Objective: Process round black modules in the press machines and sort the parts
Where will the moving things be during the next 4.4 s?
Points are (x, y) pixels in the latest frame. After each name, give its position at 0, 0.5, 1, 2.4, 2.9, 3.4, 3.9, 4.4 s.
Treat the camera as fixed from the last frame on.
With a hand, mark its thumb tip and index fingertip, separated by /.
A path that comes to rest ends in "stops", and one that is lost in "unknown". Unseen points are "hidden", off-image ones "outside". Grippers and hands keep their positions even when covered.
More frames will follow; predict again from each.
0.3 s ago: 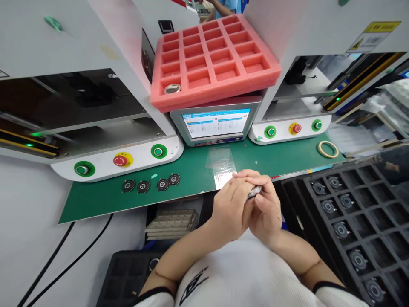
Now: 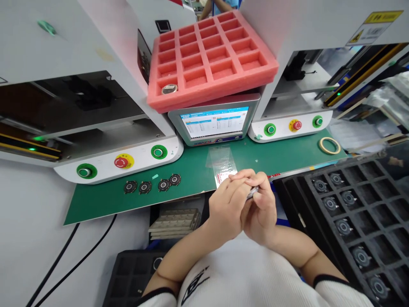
round black module: (252, 193) (250, 191) (246, 207) (210, 174) (200, 177) hidden hidden hidden
left hand: (251, 195)/(255, 187) (249, 191)/(253, 188) (247, 192)/(251, 214) (214, 169)/(214, 173) (196, 176)/(202, 173) (197, 177)/(200, 187) (199, 184)/(202, 192) (199, 182)/(202, 191)
right hand: (253, 190)/(249, 188) (251, 181)/(247, 184) (236, 225)/(267, 192) (233, 182)/(244, 178) (225, 184)/(230, 184) (210, 201)/(217, 204) (212, 203)/(221, 209) (212, 202)/(221, 213)

